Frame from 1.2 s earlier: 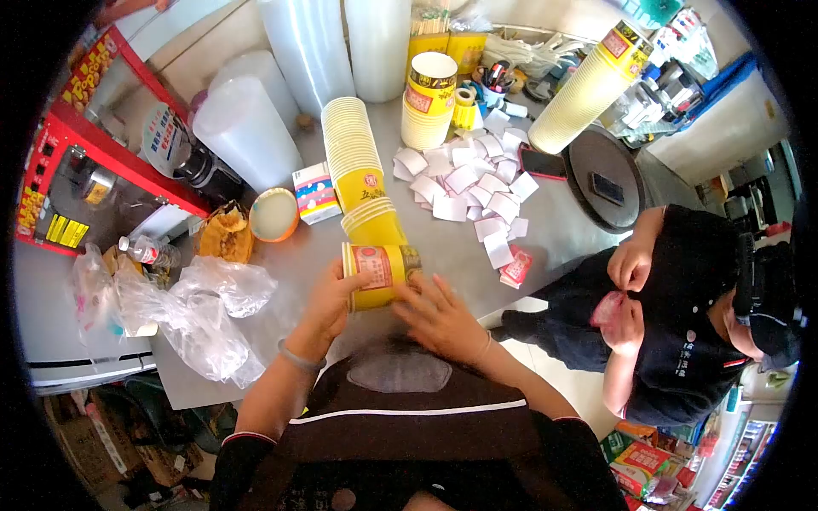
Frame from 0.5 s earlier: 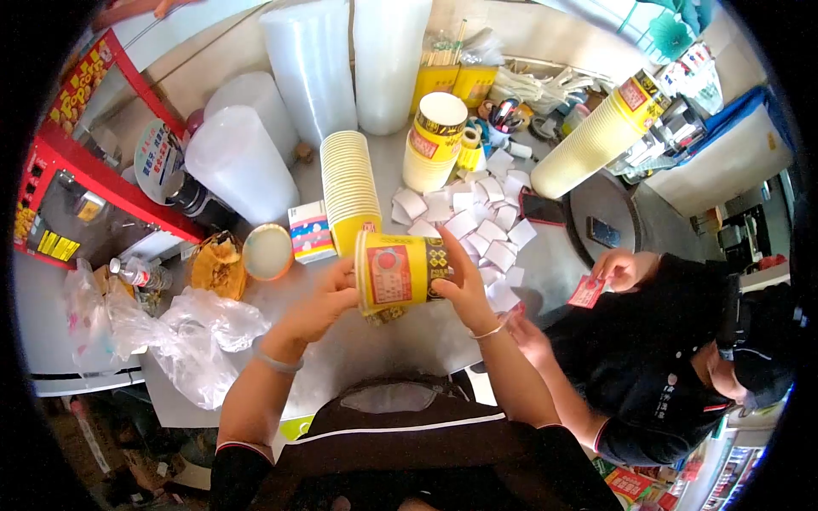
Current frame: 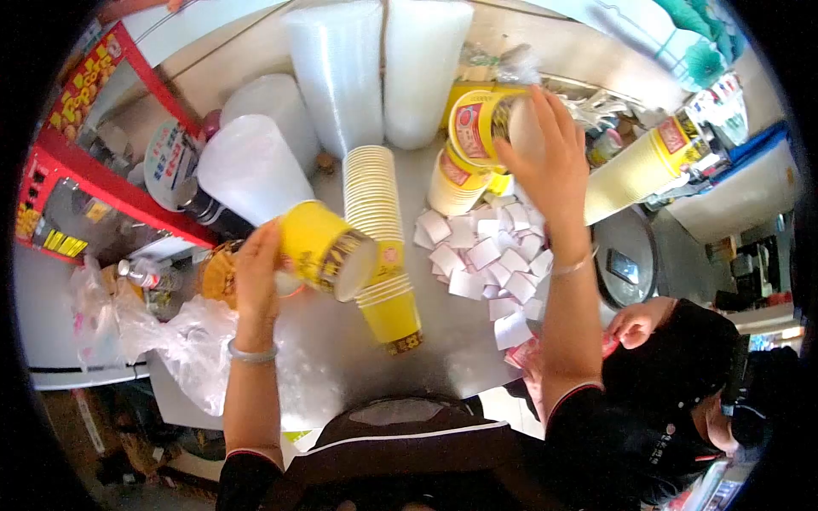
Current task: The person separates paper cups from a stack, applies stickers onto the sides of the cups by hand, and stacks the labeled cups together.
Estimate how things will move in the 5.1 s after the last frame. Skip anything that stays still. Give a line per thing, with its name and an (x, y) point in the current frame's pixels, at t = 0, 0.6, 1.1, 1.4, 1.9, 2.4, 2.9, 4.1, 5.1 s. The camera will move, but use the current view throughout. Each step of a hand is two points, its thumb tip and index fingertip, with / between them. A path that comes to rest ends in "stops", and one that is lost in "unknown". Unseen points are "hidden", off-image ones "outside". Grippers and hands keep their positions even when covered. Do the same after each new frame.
yellow paper cup: (492, 126) (474, 158) (474, 158) (474, 158) (474, 158) (474, 158) (474, 158) hidden hidden
yellow paper cup: (325, 248) (376, 350) (417, 378) (409, 352) (414, 407) (413, 403) (413, 398) (468, 148) (477, 150)
short stack of yellow paper cups: (391, 314) (391, 314) (391, 314) (391, 314) (391, 314) (391, 314) (391, 314) (389, 311) (427, 425)
red sticker: (607, 351) (607, 351) (583, 376) (454, 395) (423, 411) (415, 411) (416, 412) hidden hidden
left hand: (274, 229)/(286, 222) (353, 319)/(365, 317) (395, 362)/(399, 368) (392, 373)/(391, 375) (379, 406)/(388, 404) (389, 405)/(394, 401) (403, 410)/(401, 401) (362, 298)/(352, 284) (419, 378)/(423, 383)
right hand: (499, 152)/(530, 96) (537, 386)/(541, 380) (600, 387)/(594, 388) (479, 410)/(474, 394) (446, 408)/(435, 404) (435, 404)/(428, 406) (454, 390)/(481, 366) (463, 148)/(479, 105) (519, 416)/(510, 402)

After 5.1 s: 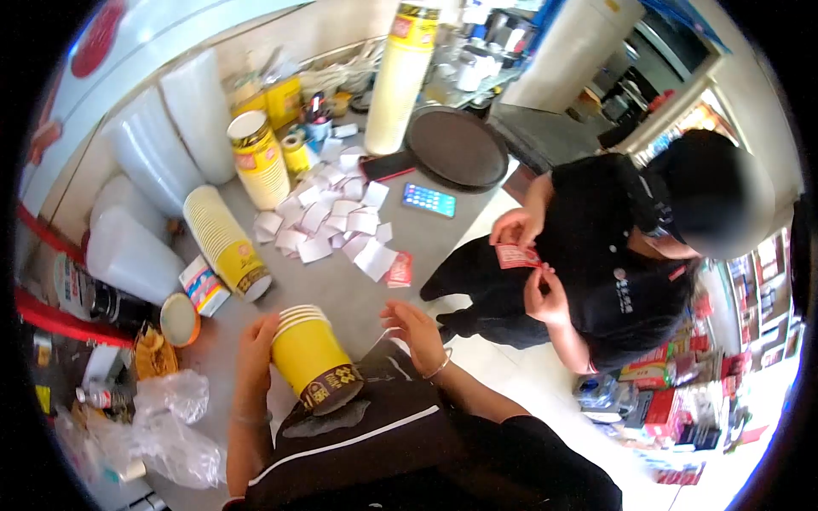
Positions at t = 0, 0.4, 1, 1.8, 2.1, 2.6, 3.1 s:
short stack of yellow paper cups: (313, 358) (300, 370) (311, 377) (301, 365) (297, 363) (278, 342) (287, 363)
red sticker: hidden hidden hidden (419, 220) (419, 220) (388, 245) (250, 353)
left hand: (273, 316)/(285, 322) (259, 323)/(265, 346) (272, 332)/(281, 351) (256, 331)/(270, 347) (256, 331)/(268, 345) (251, 322)/(260, 332) (286, 362)/(288, 349)
right hand: (400, 309)/(388, 304) (413, 321)/(402, 318) (439, 304)/(430, 299) (427, 294)/(417, 290) (457, 246)/(447, 248) (428, 232)/(427, 237) (320, 324)/(313, 323)

